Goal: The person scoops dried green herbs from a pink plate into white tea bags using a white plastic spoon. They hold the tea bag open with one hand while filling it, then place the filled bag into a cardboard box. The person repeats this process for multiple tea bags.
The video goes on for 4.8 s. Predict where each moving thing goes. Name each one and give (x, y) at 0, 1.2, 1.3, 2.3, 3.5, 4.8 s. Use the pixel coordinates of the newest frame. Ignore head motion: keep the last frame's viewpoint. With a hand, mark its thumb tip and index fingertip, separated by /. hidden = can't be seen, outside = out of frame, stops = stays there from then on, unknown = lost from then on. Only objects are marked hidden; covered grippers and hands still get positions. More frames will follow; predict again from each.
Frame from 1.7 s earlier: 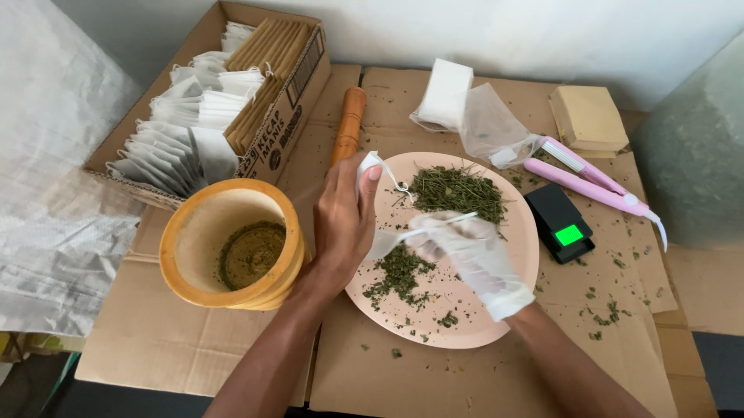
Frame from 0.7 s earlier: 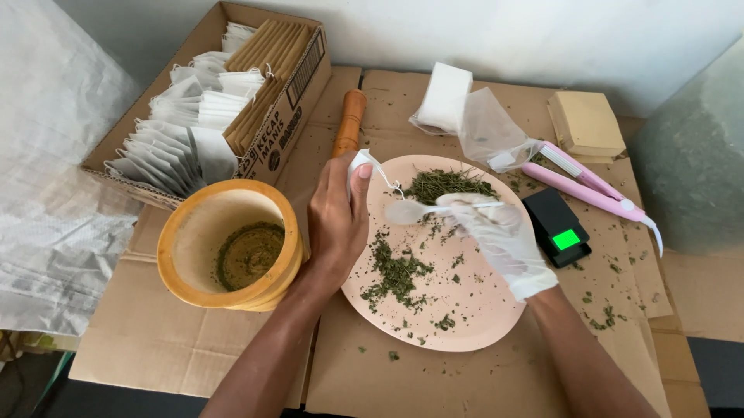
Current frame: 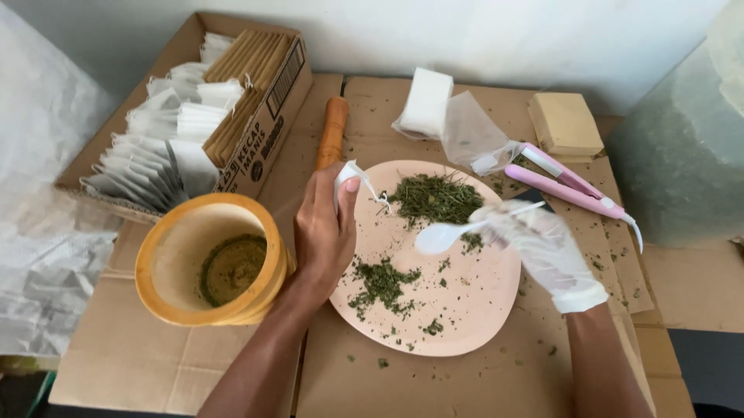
white plastic spoon: (467, 228) (469, 257) (483, 259) (446, 302) (422, 287) (407, 242)
white drawstring tea bag: (346, 179) (359, 179) (357, 183) (357, 181) (356, 178) (370, 184)
left hand: (352, 181)/(349, 170) (365, 182)/(360, 169) (363, 183)/(358, 169) (362, 183)/(356, 168) (365, 182)/(357, 168) (378, 188)/(371, 175)
right hand: (489, 216)/(487, 207) (480, 228)/(475, 231) (496, 225)/(488, 232) (445, 268)/(449, 283) (446, 272)/(432, 271) (423, 224)/(419, 232)

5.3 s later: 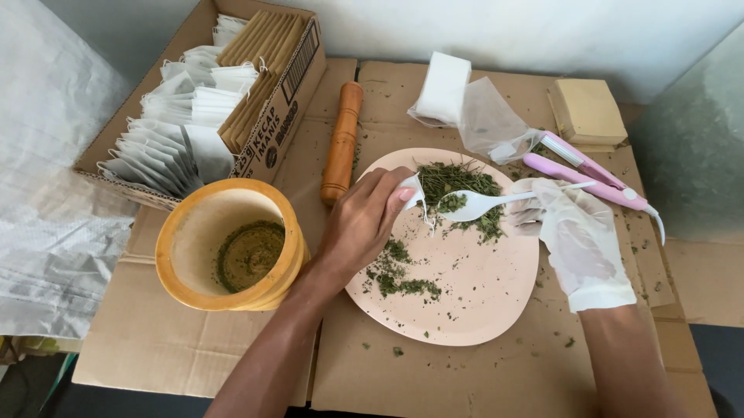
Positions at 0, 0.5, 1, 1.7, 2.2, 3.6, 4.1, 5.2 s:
white plastic spoon: (502, 200) (505, 199) (503, 199) (502, 200) (506, 200) (465, 168) (445, 197) (451, 273)
white drawstring tea bag: (410, 190) (431, 207) (425, 201) (426, 207) (422, 202) (416, 201) (395, 185) (405, 188)
left hand: (405, 190)/(408, 173) (419, 196)/(437, 195) (408, 188)/(429, 192) (413, 186)/(428, 220) (409, 180)/(422, 221) (431, 213)/(420, 172) (410, 191)/(400, 163) (416, 196)/(410, 172)
right hand: (542, 189)/(527, 186) (526, 177)/(529, 179) (524, 184)/(522, 184) (521, 180)/(525, 185) (543, 199)/(533, 188) (477, 155)/(468, 161) (441, 197)/(432, 192) (470, 251)/(466, 255)

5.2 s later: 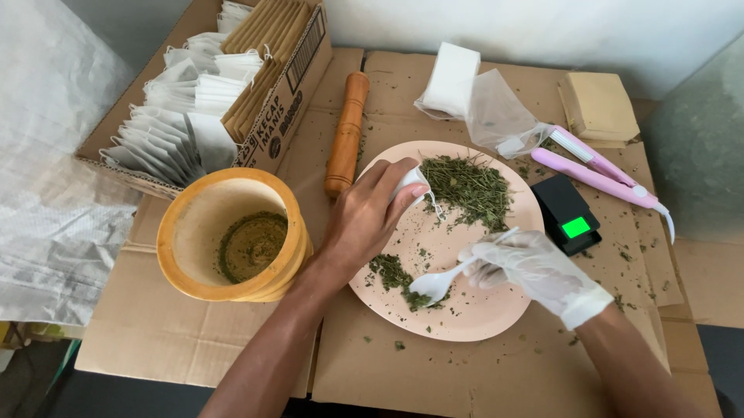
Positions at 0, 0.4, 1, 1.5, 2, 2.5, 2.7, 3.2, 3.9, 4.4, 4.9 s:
white plastic spoon: (456, 271) (504, 206) (451, 164) (512, 208) (429, 244) (437, 215) (486, 196) (480, 175) (494, 190) (499, 188) (454, 199)
white drawstring tea bag: (410, 183) (415, 194) (418, 202) (411, 193) (409, 189) (414, 194) (414, 198) (420, 206) stops
left hand: (422, 191)/(416, 167) (423, 199)/(419, 171) (435, 215)/(418, 183) (433, 210)/(414, 168) (432, 209)/(415, 168) (434, 210)/(420, 172) (435, 215)/(422, 173) (445, 223)/(424, 177) (448, 233)/(427, 162) (446, 232)/(428, 168) (445, 233)/(421, 179)
right hand: (475, 249)/(471, 252) (537, 196)/(518, 198) (439, 182)/(431, 185) (529, 178)/(519, 188) (435, 215)/(435, 231) (440, 193)/(451, 200) (505, 182)/(500, 185) (498, 163)/(486, 162) (531, 173)/(516, 173) (536, 167)/(520, 174) (468, 210)/(457, 196)

